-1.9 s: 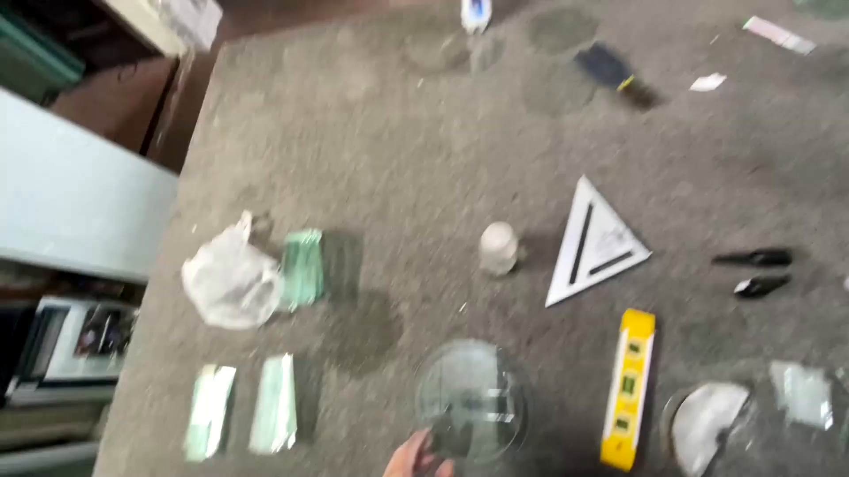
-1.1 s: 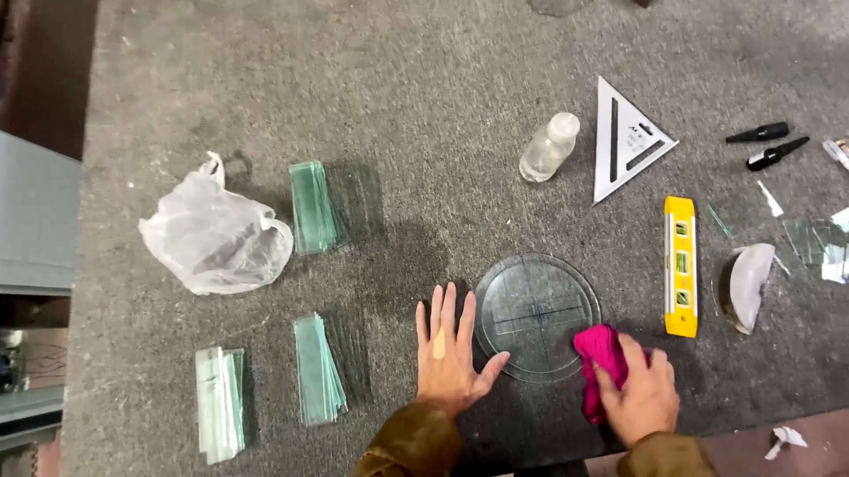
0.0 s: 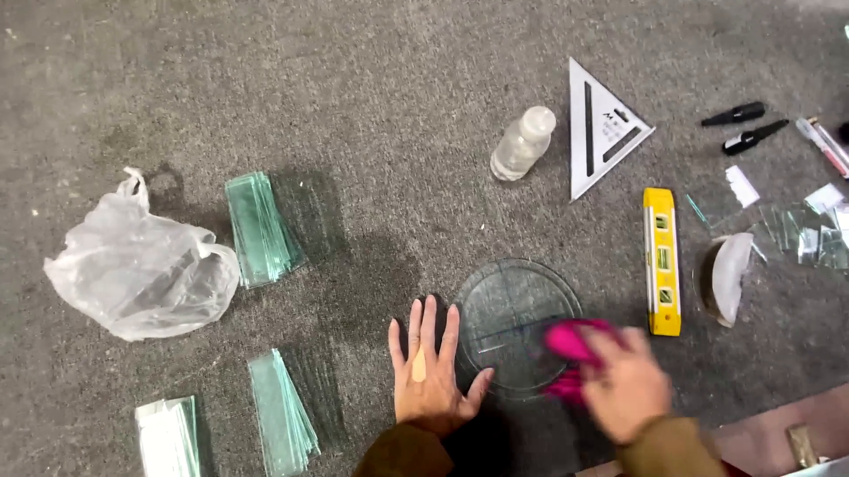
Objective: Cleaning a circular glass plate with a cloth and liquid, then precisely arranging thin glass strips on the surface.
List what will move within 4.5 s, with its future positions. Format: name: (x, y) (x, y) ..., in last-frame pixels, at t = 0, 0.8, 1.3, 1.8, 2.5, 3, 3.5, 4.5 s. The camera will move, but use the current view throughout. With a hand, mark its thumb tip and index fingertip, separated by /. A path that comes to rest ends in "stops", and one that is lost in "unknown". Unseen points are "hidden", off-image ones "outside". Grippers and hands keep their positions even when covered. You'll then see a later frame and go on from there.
pink cloth: (573, 350) (644, 378) (644, 378) (644, 378) (644, 378) (644, 378) (644, 378) (635, 363)
small clear squeeze bottle: (521, 144) (521, 144) (573, 203) (582, 386) (577, 365) (576, 365) (603, 331) (523, 211)
left hand: (493, 372)/(453, 309) (456, 358)/(413, 323) (454, 358)/(407, 322) (448, 358)/(407, 321) (448, 357)/(407, 321) (448, 357)/(406, 321) (449, 357)/(404, 321) (455, 358)/(411, 320)
right hand: (592, 375)/(579, 334) (537, 205)/(582, 142) (540, 230)/(573, 178) (558, 411)/(604, 367) (567, 393)/(592, 345) (567, 389)/(588, 342) (580, 354)/(608, 317) (634, 387)/(639, 350)

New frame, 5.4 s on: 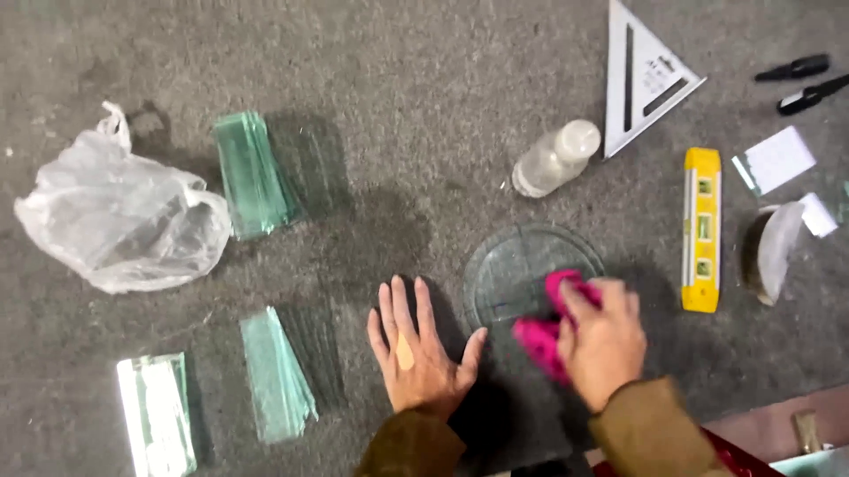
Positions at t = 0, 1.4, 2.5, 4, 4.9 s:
pink cloth: (554, 325) (551, 329) (591, 322) (558, 274) (561, 299)
right hand: (555, 329)/(551, 290) (534, 343)/(538, 298) (606, 312)/(592, 281) (557, 277)/(535, 245) (567, 316)/(552, 288)

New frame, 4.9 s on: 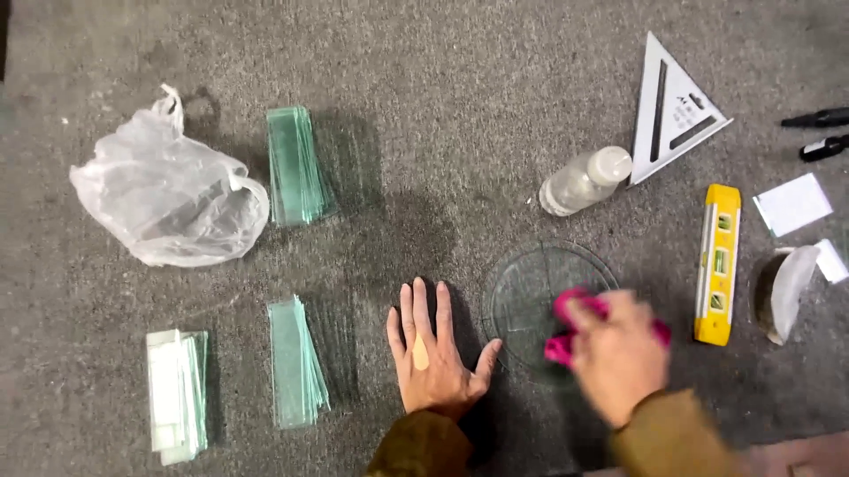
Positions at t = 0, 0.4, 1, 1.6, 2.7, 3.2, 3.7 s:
pink cloth: (578, 322) (602, 335) (616, 348) (534, 348) (579, 350) (576, 338) (573, 326)
right hand: (582, 339)/(569, 310) (565, 361)/(557, 324) (637, 348)/(632, 307) (536, 363)/(524, 327) (586, 338)/(582, 325) unknown

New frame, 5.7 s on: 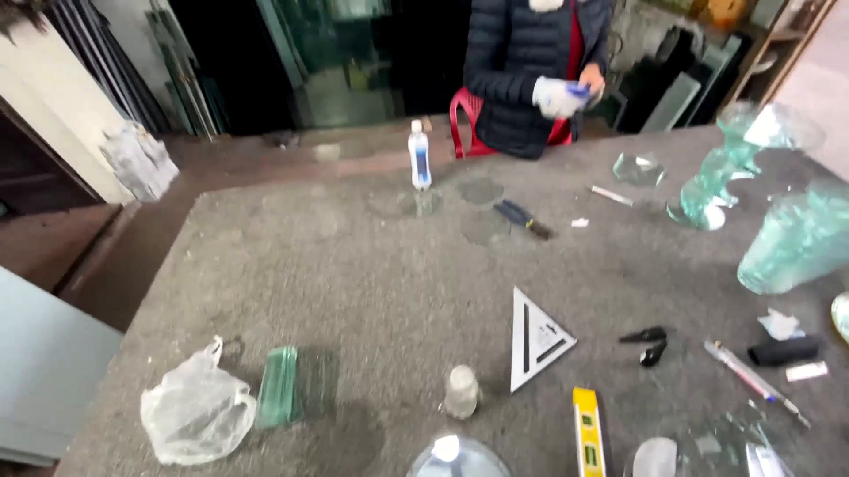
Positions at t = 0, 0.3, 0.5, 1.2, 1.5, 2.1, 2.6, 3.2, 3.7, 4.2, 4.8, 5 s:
pink cloth: hidden outside outside (519, 472) (492, 463) (508, 454) (488, 446) (568, 421) (568, 421) (568, 421) (560, 416) (559, 413)

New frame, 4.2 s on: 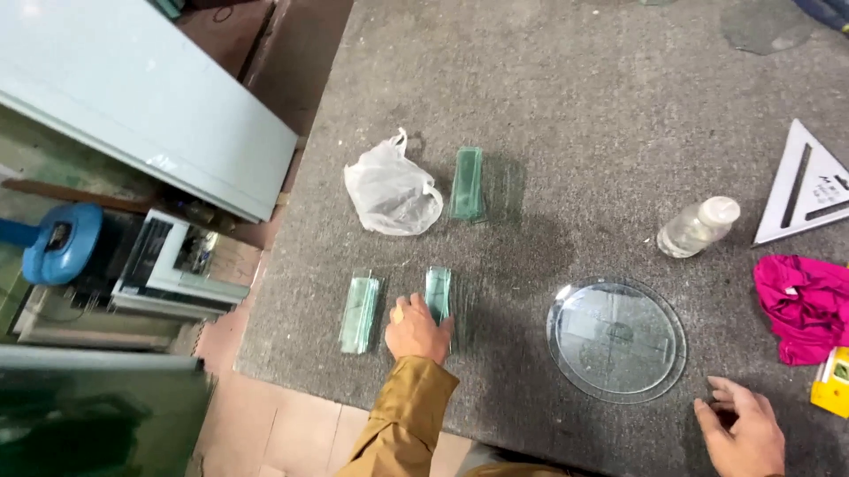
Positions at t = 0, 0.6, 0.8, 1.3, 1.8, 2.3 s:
pink cloth: (804, 305) (793, 299) (785, 296) (753, 364) (828, 389) outside
thin glass strip: (436, 294) (428, 302) (470, 311) hidden hidden hidden
left hand: (452, 318)/(414, 300) (430, 320)/(419, 320) (466, 322)/(474, 311) (761, 364)/(781, 349) (802, 401)/(806, 399) (846, 419)/outside
right hand: (702, 404)/(713, 379) (779, 342)/(839, 281) (804, 332)/(810, 295) (776, 382)/(789, 355) (842, 386)/outside outside

